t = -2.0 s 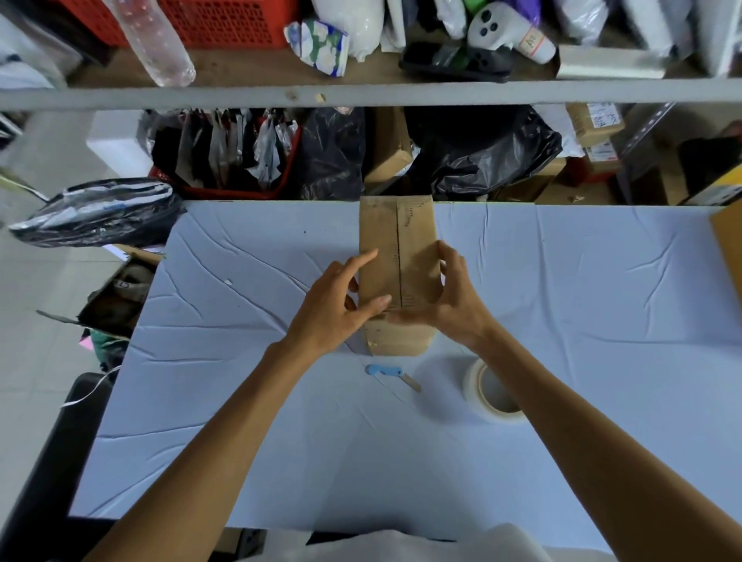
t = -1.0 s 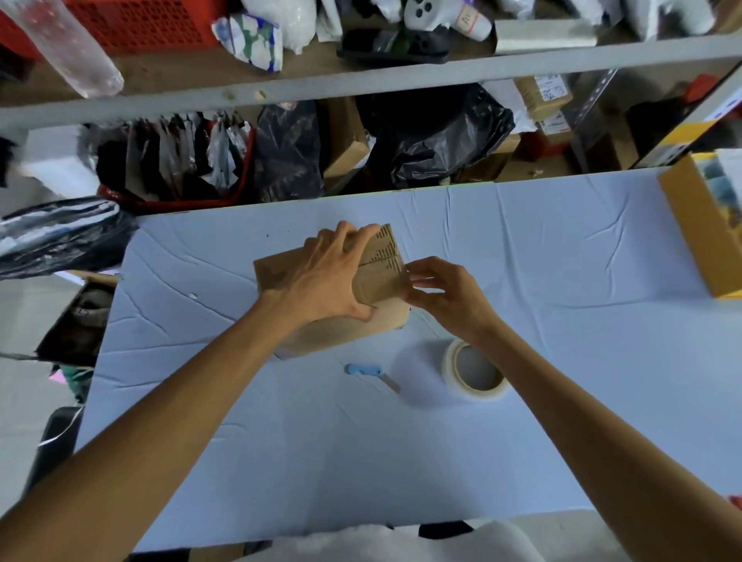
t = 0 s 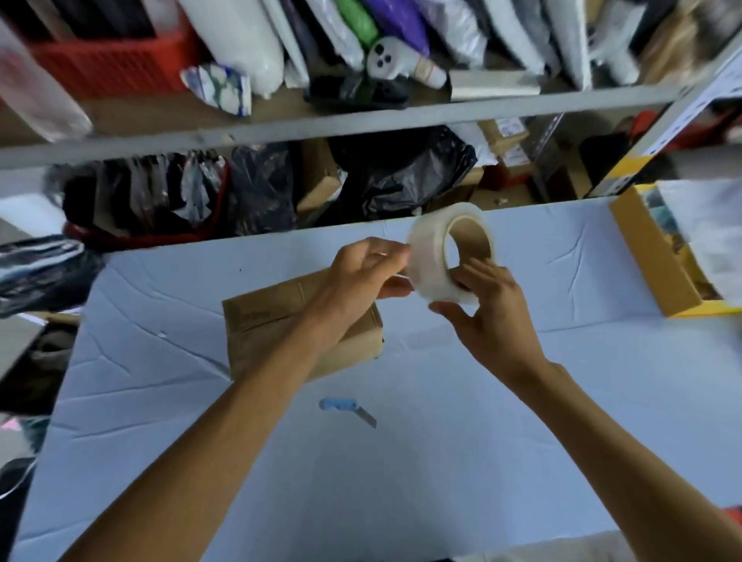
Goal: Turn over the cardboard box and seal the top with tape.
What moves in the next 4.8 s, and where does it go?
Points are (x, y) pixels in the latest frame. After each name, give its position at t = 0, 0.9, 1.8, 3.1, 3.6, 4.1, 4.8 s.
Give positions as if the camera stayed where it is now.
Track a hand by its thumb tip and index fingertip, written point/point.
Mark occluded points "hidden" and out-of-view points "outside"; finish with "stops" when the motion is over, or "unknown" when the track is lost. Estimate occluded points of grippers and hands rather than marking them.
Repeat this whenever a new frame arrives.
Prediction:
roll of clear packing tape: (451, 253) (423, 269) (431, 261) (423, 284) (447, 315) (447, 315) (428, 328)
left hand: (405, 247)/(407, 254) (373, 259)/(378, 252) (386, 272)/(380, 279) (371, 221)/(372, 230) (358, 217)/(357, 213) (393, 251)/(387, 255) (362, 227)/(351, 231)
right hand: (432, 302)/(446, 291) (407, 307)/(418, 287) (422, 309)/(429, 289) (420, 283)/(426, 286) (409, 272)/(438, 296) (413, 283)/(449, 309) (405, 309)/(446, 329)

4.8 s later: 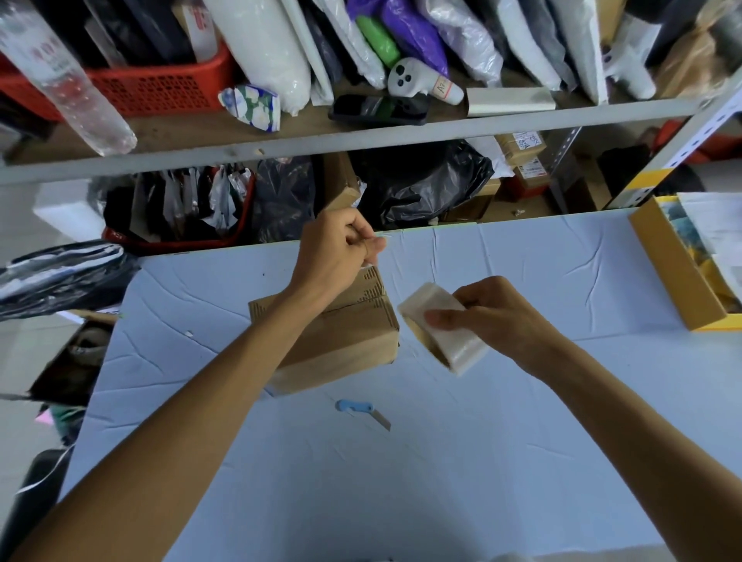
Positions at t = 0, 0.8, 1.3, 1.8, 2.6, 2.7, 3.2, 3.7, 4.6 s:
roll of clear packing tape: (443, 329) (432, 373) (429, 371) (430, 371) (430, 368) (431, 367) (429, 366) (427, 369) (438, 368)
left hand: (381, 234)/(371, 237) (375, 245)/(364, 247) (377, 248)/(366, 250) (380, 259)/(367, 253) (391, 265)/(381, 266) (393, 266)/(383, 264) (386, 272)/(386, 270) (395, 319)/(391, 302) (379, 313)/(392, 292)
right hand: (421, 311)/(461, 332) (410, 332)/(448, 351) (406, 332)/(441, 349) (406, 333)/(442, 346) (401, 331)/(432, 347) (402, 333)/(437, 347) (401, 331)/(442, 342) (398, 331)/(435, 346) (415, 329)/(434, 344)

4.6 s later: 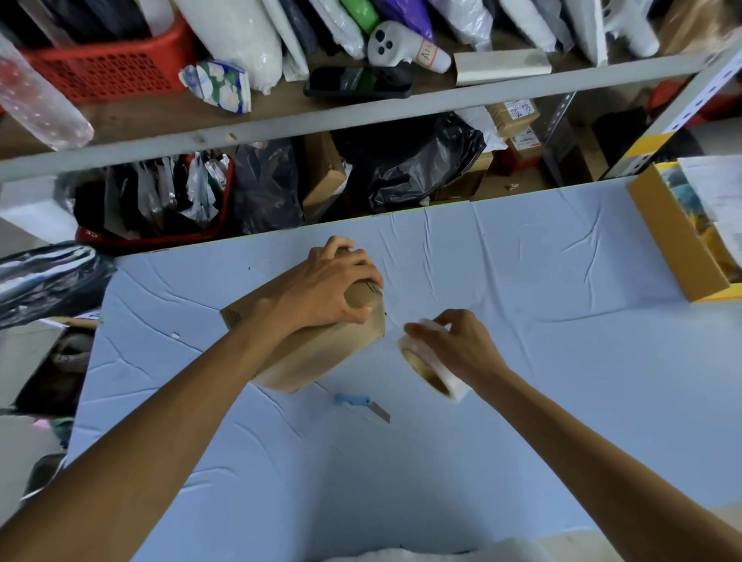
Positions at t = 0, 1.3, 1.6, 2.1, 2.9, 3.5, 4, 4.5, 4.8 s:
brown cardboard box: (305, 322) (305, 318) (305, 318) (308, 311) (303, 306) (307, 311) stops
roll of clear packing tape: (436, 360) (438, 364) (442, 362) (471, 392) (457, 399) (460, 393) stops
small blue-handled knife: (363, 403) (363, 403) (363, 403) (363, 403) (363, 403) (368, 407) (362, 382) (376, 320) (376, 309)
left hand: (371, 307)/(384, 284) (397, 394)/(398, 381) (393, 413)/(390, 394) (383, 307)/(395, 294) (370, 296)/(393, 284) (387, 415)/(373, 402) (377, 379)/(369, 381) (395, 314)/(378, 324) (391, 304)/(377, 314)
right hand: (410, 321)/(431, 335) (409, 341)/(426, 332) (411, 340)/(427, 331) (415, 352)/(445, 353) (434, 353)/(428, 359) (436, 351)/(428, 352) (432, 350)/(423, 350) (429, 344)/(420, 347) (435, 334)/(433, 341)

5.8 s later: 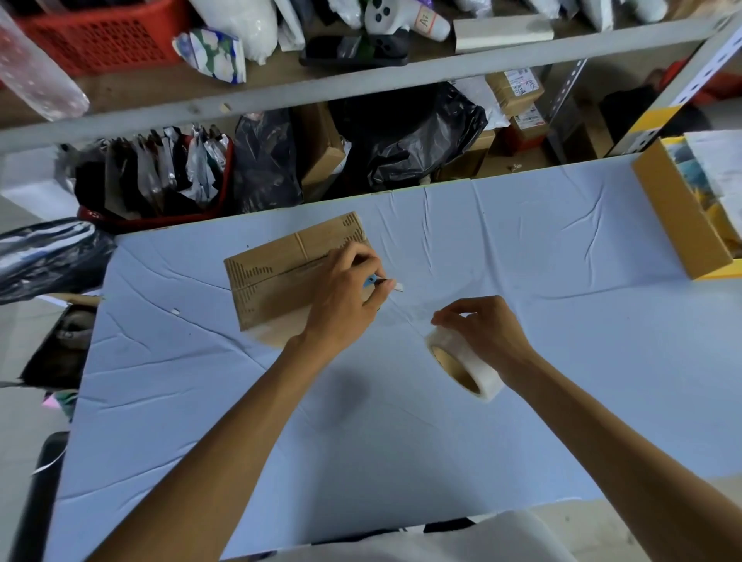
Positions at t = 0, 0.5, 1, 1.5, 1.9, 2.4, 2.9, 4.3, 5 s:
roll of clear packing tape: (466, 362) (464, 363) (458, 363) (455, 364) (453, 365) (452, 361) (489, 384) (474, 351) (454, 366)
small blue-handled knife: (378, 282) (383, 290) (367, 277) (365, 289) (369, 288) (379, 292) (369, 285) (363, 293) (355, 344)
left hand: (391, 280)/(380, 285) (397, 290)/(385, 296) (382, 269)/(362, 277) (388, 290)/(368, 290) (384, 281)/(368, 288) (391, 292)/(374, 298) (381, 286)/(365, 290) (380, 289)/(366, 295) (372, 345)/(361, 347)
right hand: (435, 311)/(434, 318) (434, 315)/(433, 321) (429, 313)/(427, 320) (426, 315)/(423, 322) (424, 317)/(421, 324) (423, 313)/(418, 320) (456, 352)/(451, 360) (414, 339)/(417, 299) (425, 371)/(405, 321)

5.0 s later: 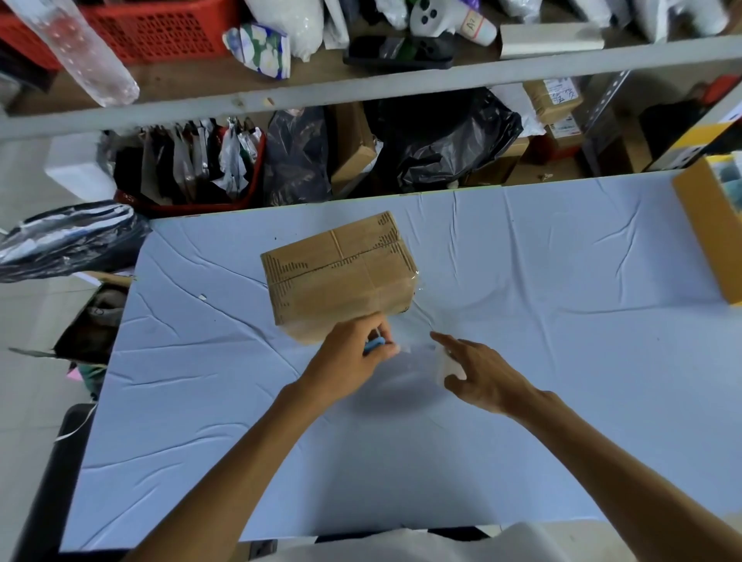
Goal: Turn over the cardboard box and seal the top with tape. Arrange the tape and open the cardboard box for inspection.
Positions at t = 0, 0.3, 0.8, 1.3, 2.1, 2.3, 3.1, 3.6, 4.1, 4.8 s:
brown cardboard box: (339, 276) (339, 276) (339, 276) (337, 273) (343, 276) (340, 270) (340, 275) (333, 282) (345, 269) (353, 298)
roll of clear packing tape: (475, 373) (455, 373) (472, 372) stops
small blue-handled knife: (380, 343) (374, 365) (367, 372) (361, 380) stops
left hand: (397, 345)/(386, 346) (371, 366)/(372, 370) (379, 363)/(366, 353) (423, 269)/(425, 254) (418, 291)/(415, 242) (414, 291)/(386, 213) (368, 298)/(354, 232) (297, 287)/(265, 271) (305, 287)/(268, 264) (283, 284)/(270, 299)
right hand: (447, 375)/(429, 324) (438, 377)/(433, 327) (436, 393)/(445, 333) (422, 282)/(426, 271) (426, 294)/(437, 276) (444, 291)/(447, 278) (403, 262)/(420, 295) (395, 266)/(406, 284) (425, 285)/(429, 240) (427, 269)/(441, 291)

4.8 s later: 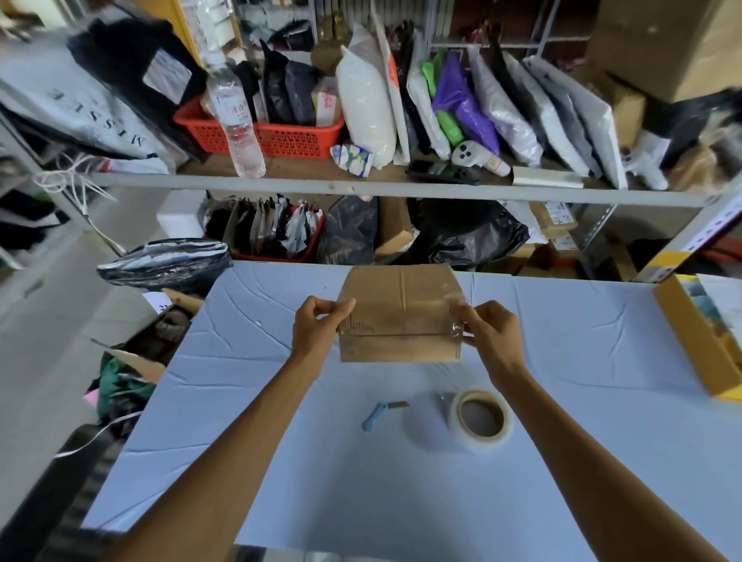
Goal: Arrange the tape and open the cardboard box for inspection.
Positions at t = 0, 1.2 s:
brown cardboard box: (401, 314) (412, 289)
left hand: (352, 298)/(338, 310) (366, 301)/(352, 284)
right hand: (457, 299)/(464, 320) (453, 305)/(465, 288)

